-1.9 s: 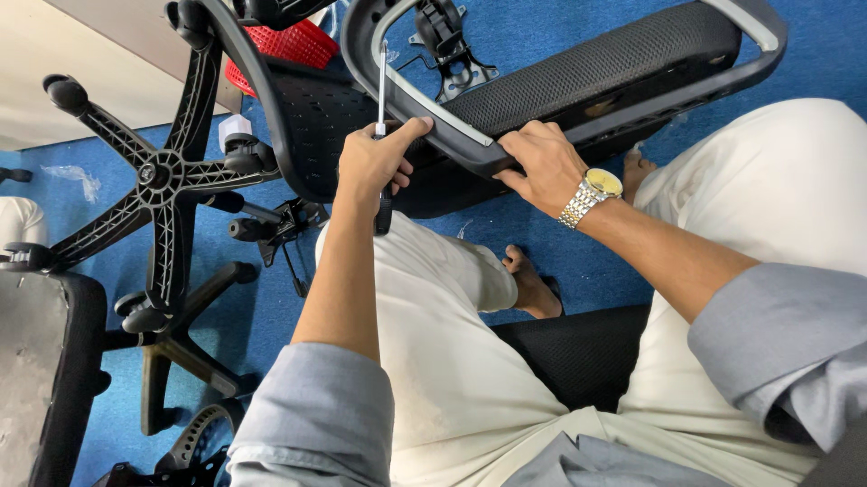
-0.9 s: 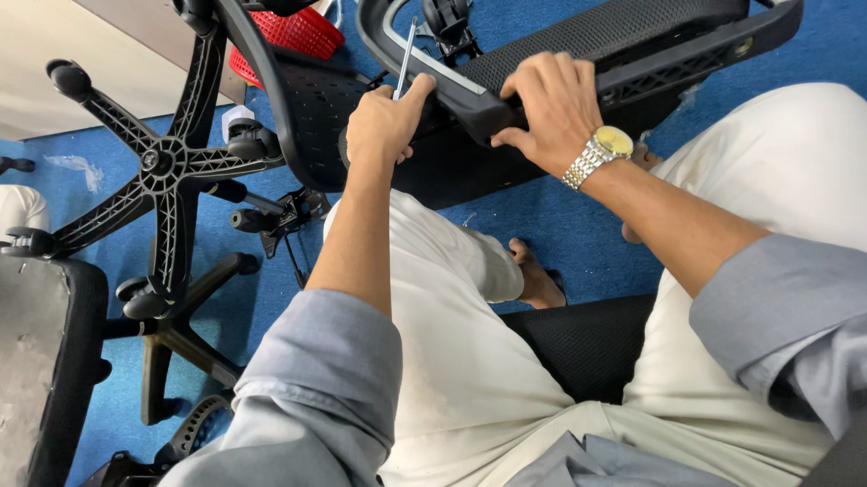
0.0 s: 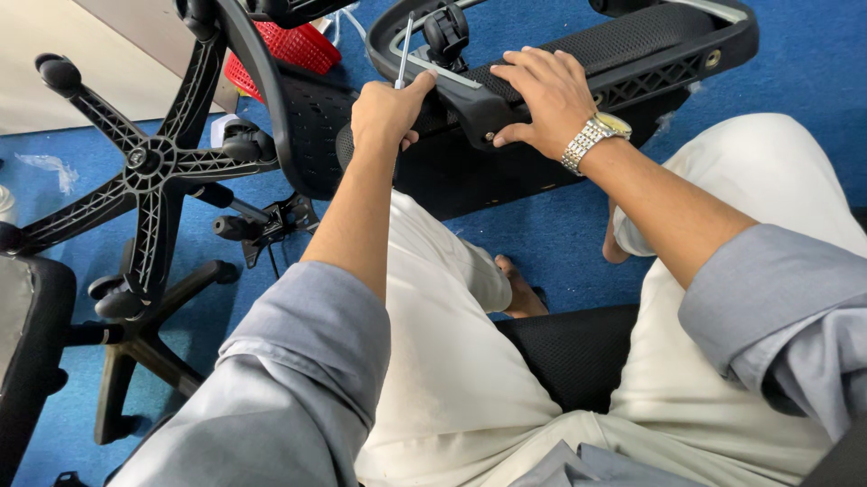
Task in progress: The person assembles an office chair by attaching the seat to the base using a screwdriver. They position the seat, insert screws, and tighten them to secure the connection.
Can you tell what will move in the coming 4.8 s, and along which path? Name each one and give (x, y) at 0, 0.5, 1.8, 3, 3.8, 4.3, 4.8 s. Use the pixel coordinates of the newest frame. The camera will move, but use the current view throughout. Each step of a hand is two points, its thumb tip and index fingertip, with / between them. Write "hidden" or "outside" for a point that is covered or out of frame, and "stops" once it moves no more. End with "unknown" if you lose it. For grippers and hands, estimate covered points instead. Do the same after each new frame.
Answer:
black-handled screwdriver: (398, 92) (393, 92) (535, 197) (531, 206) (536, 205) stops
black mesh chair seat with armrest: (542, 88) (511, 83) (527, 92) (530, 92) (523, 95) stops
left hand: (433, 71)/(411, 112) (408, 69)/(408, 91) (481, 148)/(453, 73) (488, 151)/(459, 75) (488, 159)/(459, 79) (487, 154)/(456, 77) (482, 153)/(452, 79)
right hand: (498, 143)/(496, 68) (481, 133)/(488, 108) (539, 211)/(531, 227) (526, 238)/(550, 225) (535, 227)/(544, 233) (537, 226)/(550, 232) (538, 217)/(542, 234)

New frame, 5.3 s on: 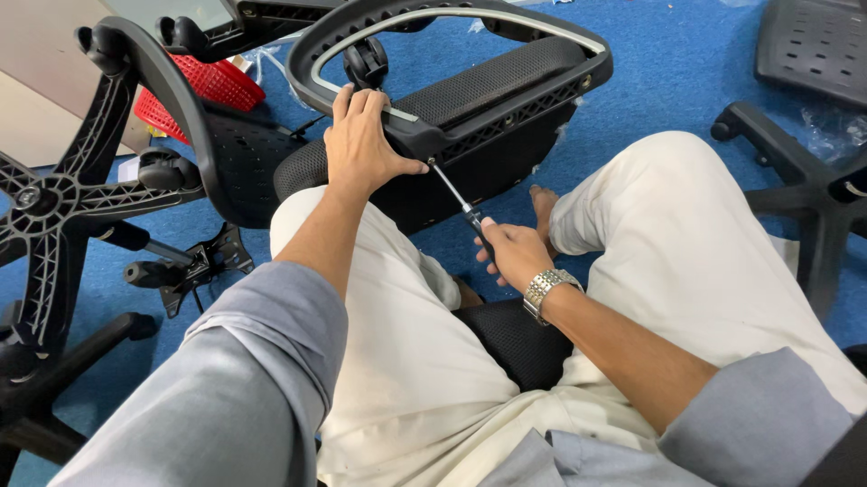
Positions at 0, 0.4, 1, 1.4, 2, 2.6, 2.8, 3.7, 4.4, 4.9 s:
left hand: (421, 171)/(385, 102) (421, 171)/(384, 101) (419, 169)/(382, 99) (419, 171)/(380, 100) (420, 171)/(381, 102) (419, 172)/(381, 102) (420, 172)/(382, 101) (420, 171)/(381, 100) (404, 91)/(345, 69) (380, 93)/(318, 110)
right hand: (484, 219)/(477, 244) (477, 222)/(477, 246) (469, 226)/(483, 237) (476, 221)/(488, 232) (478, 220)/(475, 239) (474, 220)/(480, 237) (480, 214)/(475, 238) (466, 223)/(471, 237) stops

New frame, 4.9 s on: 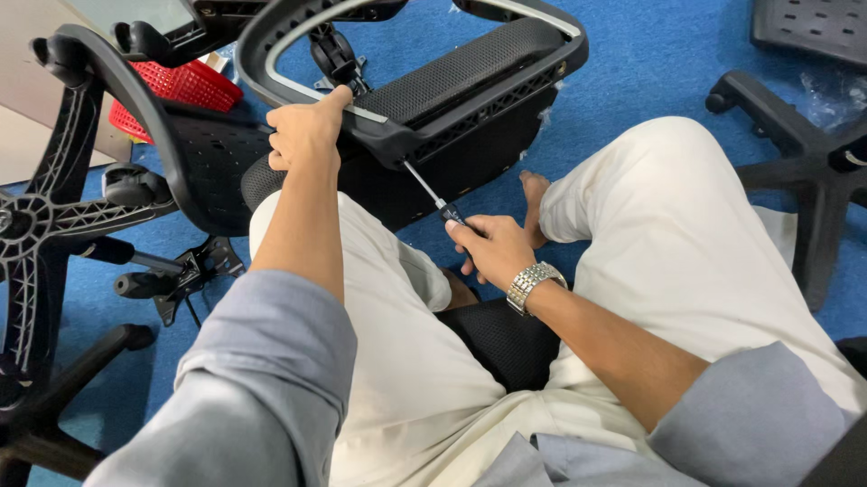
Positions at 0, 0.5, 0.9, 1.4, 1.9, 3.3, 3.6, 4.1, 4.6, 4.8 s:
black-handled screwdriver: (448, 212) (443, 226) (439, 227) stops
brass screw: (404, 161) (400, 170) (401, 174) (401, 179) (396, 174) stops
left hand: (351, 94)/(290, 116) (346, 104)/(293, 114) (342, 102)/(288, 124) (344, 103)/(290, 131) (340, 105)/(285, 124) (337, 105)/(301, 116) (336, 102)/(295, 116) (332, 100)/(311, 113) stops
right hand: (451, 224)/(461, 249) (444, 242)/(450, 261) (451, 232)/(444, 257) (445, 237)/(451, 258) (449, 231)/(444, 254) (450, 231)/(444, 257) (439, 240)/(445, 258) (444, 237)/(440, 262) (449, 227)/(434, 256) (437, 235)/(447, 252)

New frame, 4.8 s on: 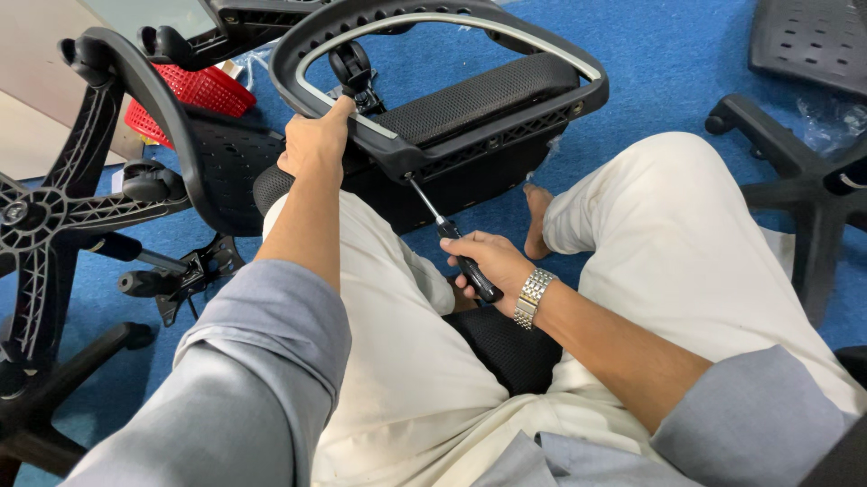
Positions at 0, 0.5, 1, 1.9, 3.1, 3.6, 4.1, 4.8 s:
black-handled screwdriver: (446, 229) (493, 207) (482, 161) (378, 95) (398, 76) stops
black mesh chair seat with armrest: (431, 119) (421, 124) (427, 149) (427, 149) (427, 149) (427, 149) (427, 149) (437, 141)
brass screw: hidden hidden hidden hidden outside outside outside (501, 158)
left hand: (352, 106)/(333, 121) (349, 97)/(293, 106) (491, 164)/(486, 175) (420, 160)/(426, 169) (768, 134)/(744, 152) (759, 132)/(735, 153) (709, 148)/(682, 148) (477, 141)/(473, 169)
right hand: (446, 236)/(454, 253) (495, 219)/(490, 233) (483, 218)/(491, 179) (407, 104)/(431, 85) outside outside outside (505, 166)/(507, 168)

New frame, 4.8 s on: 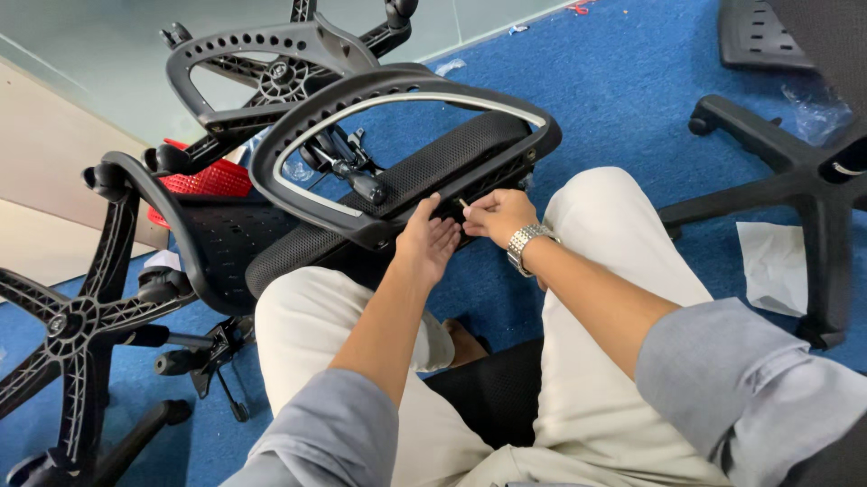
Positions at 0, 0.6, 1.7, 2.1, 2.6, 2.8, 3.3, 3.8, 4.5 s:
black-handled screwdriver: (352, 176) (352, 176) (352, 176) (352, 176) (352, 176) (352, 176) (352, 176) (352, 176) (408, 116)
black mesh chair seat with armrest: (400, 200) (388, 183) stops
brass screw: (463, 204) (455, 190) (525, 139) (522, 143) (519, 149) (520, 148) (519, 149) hidden hidden
left hand: (436, 194)/(443, 215) (426, 185)/(436, 192) (487, 170)/(465, 96) (491, 175)/(464, 97) (497, 168)/(462, 99) (491, 163)/(460, 98) (492, 174)/(462, 104) unknown
right hand: (469, 210)/(473, 210) (462, 193)/(464, 194) (531, 139)/(531, 141) (526, 138)/(528, 144) (525, 136)/(515, 134) stops

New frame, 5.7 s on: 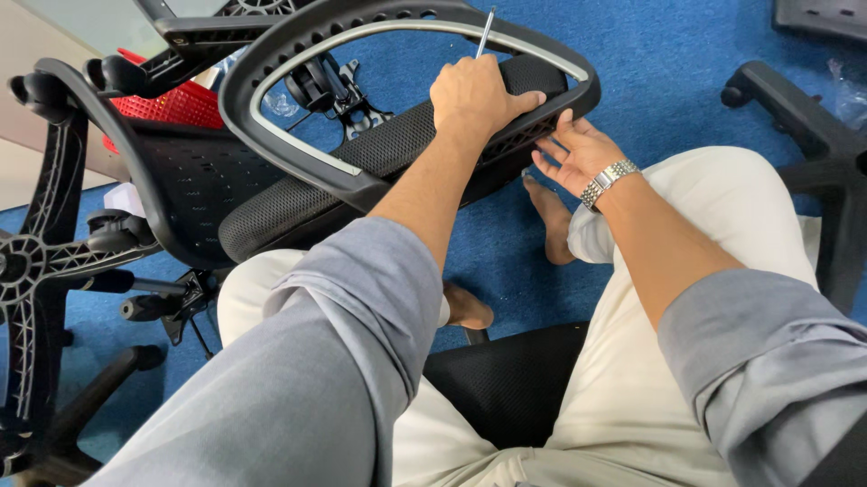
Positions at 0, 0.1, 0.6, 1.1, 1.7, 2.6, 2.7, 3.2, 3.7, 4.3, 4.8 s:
black-handled screwdriver: (474, 74) (473, 74) (466, 76) (467, 79) (467, 85) (611, 187) (614, 186) (605, 183) stops
left hand: (542, 102)/(488, 81) (541, 102)/(486, 81) (537, 105)/(483, 84) (537, 113)/(482, 84) (489, 82)/(497, 64) (479, 181)/(463, 82) (478, 181)/(460, 83) (476, 182)/(458, 82) (475, 183)/(458, 83) (474, 181)/(457, 82) (470, 181)/(435, 88)
right hand: (564, 112)/(552, 114) (564, 111)/(560, 118) (563, 111)/(560, 119) (560, 113)/(554, 123) (559, 134)/(555, 136) (613, 212)/(616, 212) (613, 212)/(615, 213) (602, 209)/(615, 205) (610, 199)/(621, 208) stops

